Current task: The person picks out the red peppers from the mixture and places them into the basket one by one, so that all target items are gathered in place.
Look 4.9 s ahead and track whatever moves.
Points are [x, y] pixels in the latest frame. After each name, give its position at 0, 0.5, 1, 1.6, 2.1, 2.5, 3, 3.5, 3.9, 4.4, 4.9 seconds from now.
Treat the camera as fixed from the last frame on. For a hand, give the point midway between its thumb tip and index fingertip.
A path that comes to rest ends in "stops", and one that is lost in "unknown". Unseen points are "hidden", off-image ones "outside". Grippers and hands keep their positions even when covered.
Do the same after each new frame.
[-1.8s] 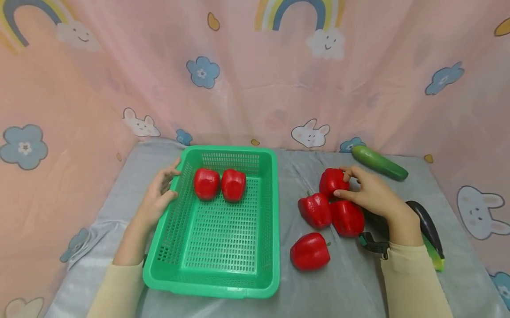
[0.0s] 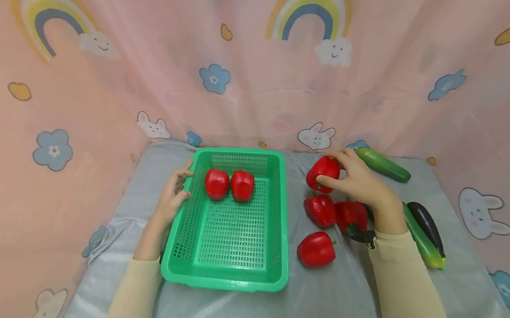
red bell pepper: [324, 174] [293, 175] [278, 171] [263, 172] [251, 175] [239, 180] [223, 189] [216, 198] [211, 209] [214, 212] [215, 211]
right hand: [328, 168] [297, 168] [281, 165] [265, 164] [253, 169] [239, 176] [224, 184] [217, 194] [211, 204] [215, 209] [215, 207]

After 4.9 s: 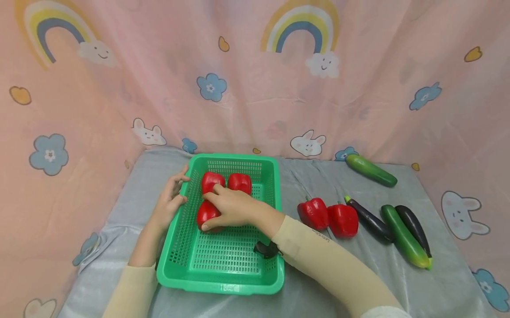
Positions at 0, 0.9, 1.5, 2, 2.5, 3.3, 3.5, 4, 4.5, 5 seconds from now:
right hand: [211, 212] [208, 213] [211, 214] [209, 212] [210, 206] [246, 197] [259, 196] [281, 195] [288, 198] [305, 194]

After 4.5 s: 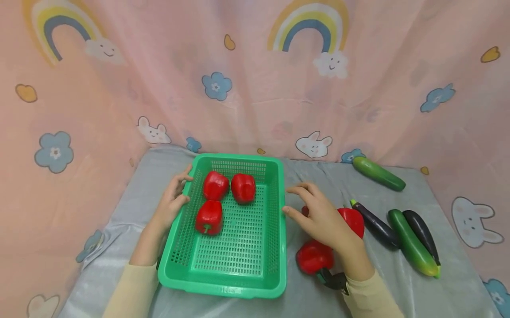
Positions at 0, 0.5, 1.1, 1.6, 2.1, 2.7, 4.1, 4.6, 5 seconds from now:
red bell pepper: [319, 217] [319, 217] [317, 217] [317, 216] [316, 217] [317, 213] [311, 210] [310, 207] [306, 202]
right hand: [292, 200] [310, 196] [317, 208] [316, 215] [317, 215] [317, 210] [311, 209] [311, 205] [306, 201]

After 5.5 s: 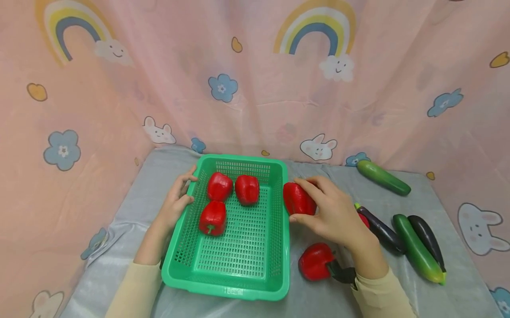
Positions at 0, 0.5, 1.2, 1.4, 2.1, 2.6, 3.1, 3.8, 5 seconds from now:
red bell pepper: [300, 200] [285, 199] [259, 198] [254, 201] [240, 212] [240, 214] [241, 214] [242, 218] [238, 218]
right hand: [299, 199] [284, 198] [256, 200] [252, 202] [240, 213] [240, 215] [240, 217] stops

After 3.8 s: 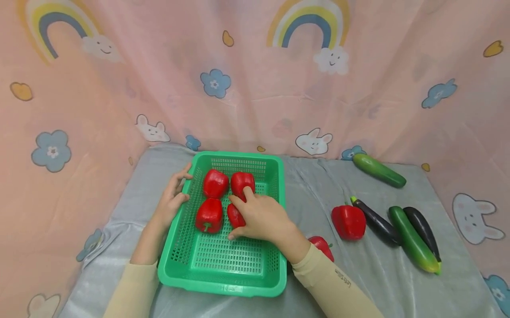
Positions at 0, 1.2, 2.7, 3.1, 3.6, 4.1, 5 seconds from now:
right hand: [238, 216] [237, 215] [266, 211] [288, 206] [304, 201] [310, 202] [333, 194]

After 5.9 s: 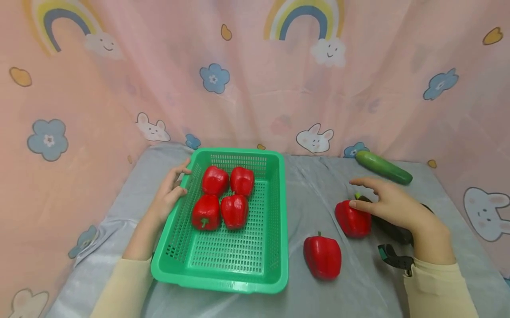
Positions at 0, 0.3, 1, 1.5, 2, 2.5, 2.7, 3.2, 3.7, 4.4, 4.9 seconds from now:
red bell pepper: [353, 218] [352, 217] [351, 217] [344, 195] [329, 194] [308, 186] [296, 187] [274, 192] [252, 200] [231, 210] [222, 225]
right hand: [355, 193] [353, 206] [351, 213] [346, 192] [330, 191] [309, 183] [298, 183] [276, 187] [255, 194] [232, 205] [224, 220]

